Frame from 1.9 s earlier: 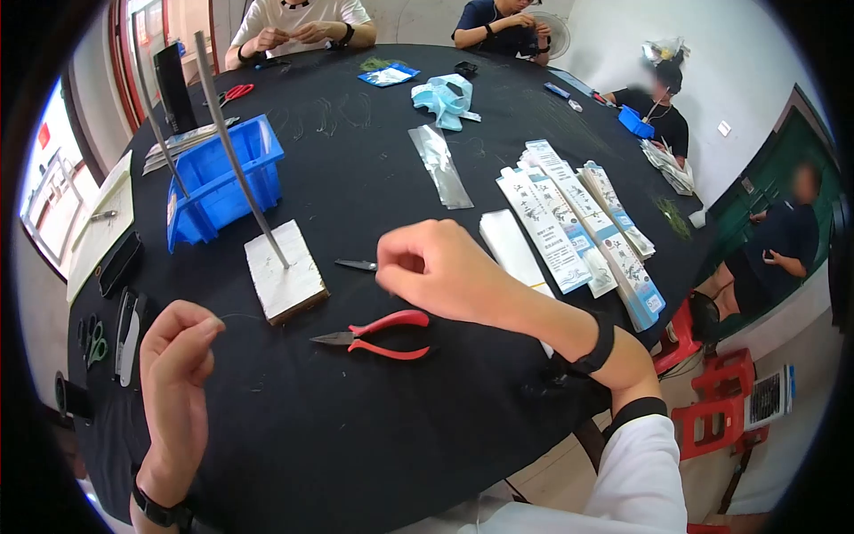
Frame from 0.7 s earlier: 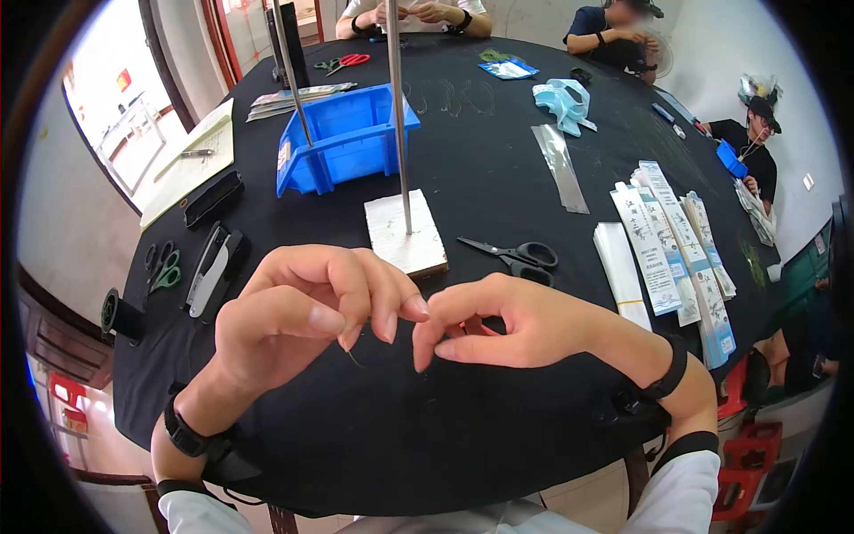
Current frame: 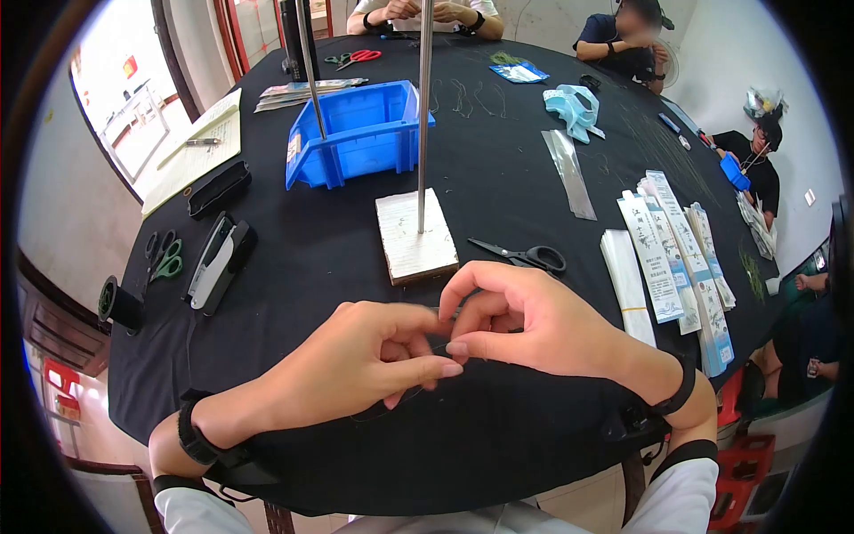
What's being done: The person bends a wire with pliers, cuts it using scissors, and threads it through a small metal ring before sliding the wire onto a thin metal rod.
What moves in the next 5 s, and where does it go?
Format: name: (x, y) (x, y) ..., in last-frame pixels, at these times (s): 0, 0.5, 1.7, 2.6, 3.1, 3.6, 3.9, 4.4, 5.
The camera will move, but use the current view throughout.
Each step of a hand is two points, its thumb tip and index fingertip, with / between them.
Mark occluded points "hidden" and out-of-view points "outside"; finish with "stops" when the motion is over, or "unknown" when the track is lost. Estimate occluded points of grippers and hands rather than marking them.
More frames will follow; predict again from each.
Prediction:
thin green wire: (424, 383) (398, 374) (433, 352) (419, 387) (416, 391) (438, 338) (435, 337) (433, 343) (434, 346)
left hand: (456, 358)/(451, 340) (432, 327)/(442, 339) (421, 309)/(448, 326) (443, 357)/(455, 378) (443, 352)/(455, 374) (424, 355)/(429, 344) (421, 357)/(418, 347) stops
right hand: (463, 342)/(450, 320) (468, 336)/(434, 337) (462, 378)/(468, 373) (485, 354)/(466, 342) (477, 340)/(462, 331) (454, 340)/(450, 337) (445, 338)/(438, 339) (447, 346)/(439, 349) (445, 356)/(442, 357)

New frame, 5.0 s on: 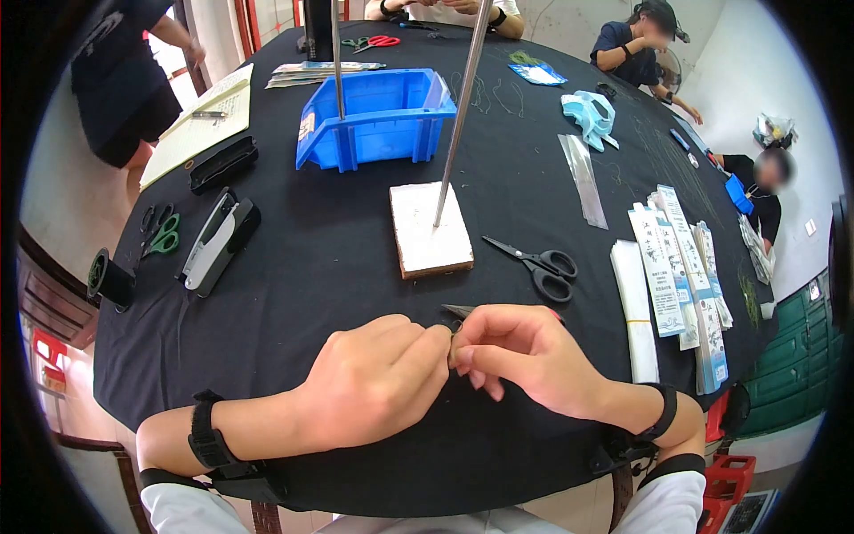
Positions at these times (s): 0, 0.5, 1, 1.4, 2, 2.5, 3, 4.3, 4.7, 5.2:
red-handled needle-nose pliers: (462, 311) (497, 320) (500, 292) (488, 292) (483, 303) (479, 313) (485, 316) (490, 320) (485, 338) (483, 338)
thin green wire: (451, 347) (376, 399) (359, 394) (358, 395) (360, 401) (362, 403) (368, 403) (362, 406) stops
left hand: (434, 355)/(435, 343) (419, 310)/(433, 327) (416, 301)/(435, 318) (417, 299)/(434, 314) (417, 300)/(436, 316) (419, 302)/(435, 317) (423, 304)/(434, 325) (414, 300)/(416, 304) (421, 304)/(423, 308) (425, 312)/(428, 314)
right hand: (463, 359)/(458, 359) (523, 360)/(535, 318) (499, 325)/(504, 317) (500, 326)/(503, 302) (497, 333)/(502, 311) (474, 344)/(493, 308) (482, 334)/(495, 306) (493, 347)/(504, 328) (494, 366)/(498, 350) (490, 367)/(502, 351)

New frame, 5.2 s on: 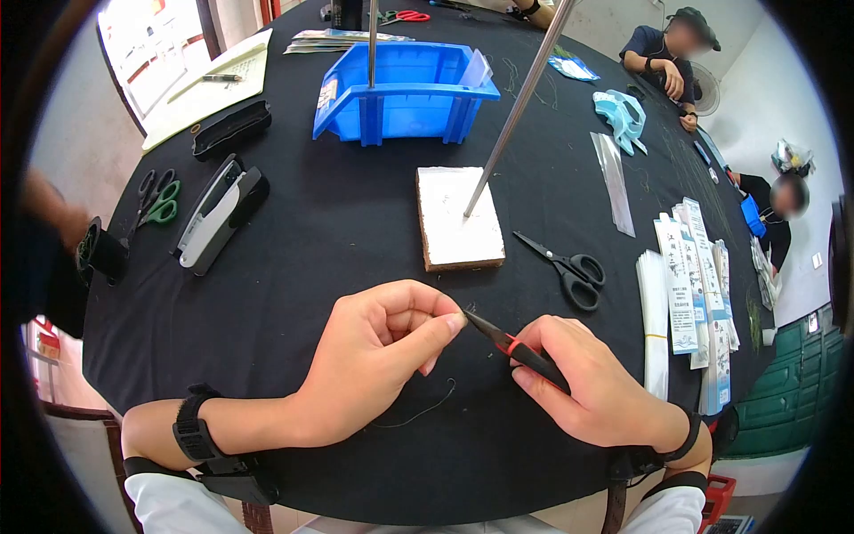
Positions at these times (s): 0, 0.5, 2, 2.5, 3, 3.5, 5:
red-handled needle-nose pliers: (516, 350) (524, 357) (533, 386) (533, 375) (533, 384) stops
thin green wire: (382, 423) (397, 404) (435, 398) (424, 419) (419, 417) (420, 411) (474, 339)
left hand: (457, 317)/(458, 318) (467, 332)/(483, 307) (472, 379)/(492, 352) (489, 369)/(509, 342) (488, 368)/(504, 341) (476, 368)/(495, 344) (460, 376)/(484, 342)
right hand: (517, 379)/(532, 363) (525, 387)/(541, 375) (533, 417)/(539, 397) (526, 404)/(537, 386) (525, 413)/(531, 392) (524, 408)/(539, 391) (536, 407)/(545, 385)

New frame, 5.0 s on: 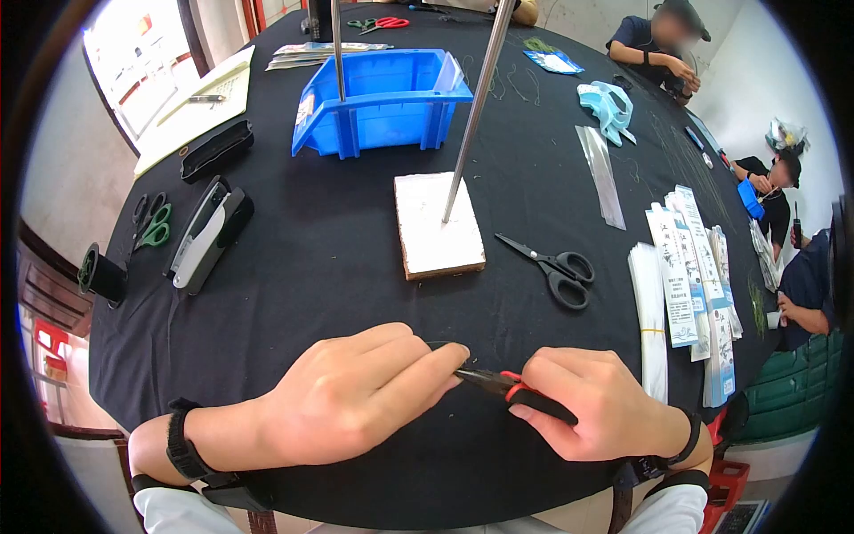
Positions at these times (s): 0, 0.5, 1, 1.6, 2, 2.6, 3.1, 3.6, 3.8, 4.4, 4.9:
red-handled needle-nose pliers: (516, 390) (563, 341) (497, 389) (494, 371) (477, 392) (482, 386) (484, 377) (512, 339) (503, 343) (503, 347) (500, 356)
thin green wire: (447, 347) (463, 374) (471, 386) (479, 398) (414, 442) (406, 451) (403, 450) (363, 436) (363, 438) (367, 440) (370, 440)
left hand: (437, 383)/(455, 350) (459, 387)/(475, 362) (480, 412)/(488, 407) (463, 399)/(475, 403) (471, 406)/(475, 415) (463, 407)/(477, 411) (461, 400)/(473, 397) (418, 331)/(423, 336) (422, 332)/(429, 333) (427, 337)/(435, 337) (431, 341)/(437, 343)
right hand: (519, 412)/(527, 390) (536, 385)/(539, 369) (502, 408)/(512, 388) (500, 400)/(505, 380) (496, 416)/(501, 392) (497, 420)/(497, 396) (497, 398)/(498, 383) (510, 370)/(508, 347) (506, 378)/(505, 352) (509, 376)/(510, 351) (487, 388)/(514, 348)

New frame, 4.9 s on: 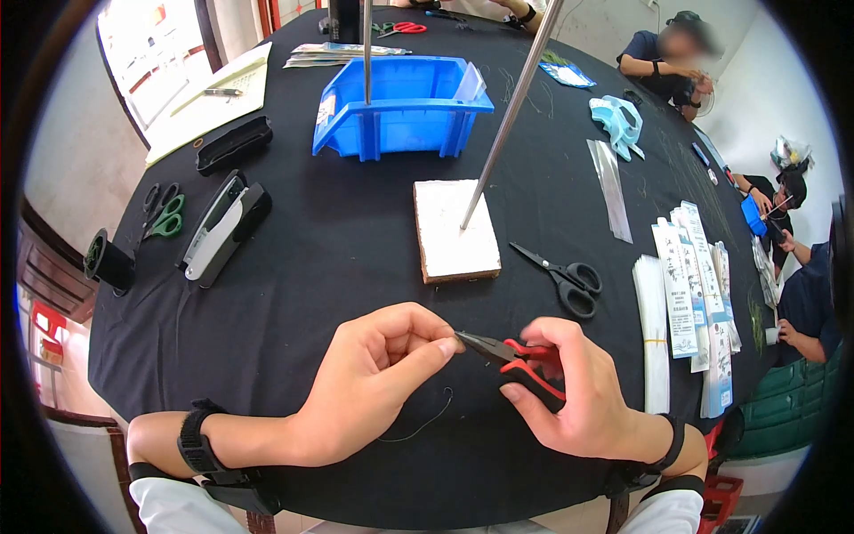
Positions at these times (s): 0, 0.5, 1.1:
thin green wire: (388, 438) (407, 432) (401, 435)
left hand: (453, 342)/(457, 344) (458, 353)/(462, 353) (456, 342)/(469, 376)

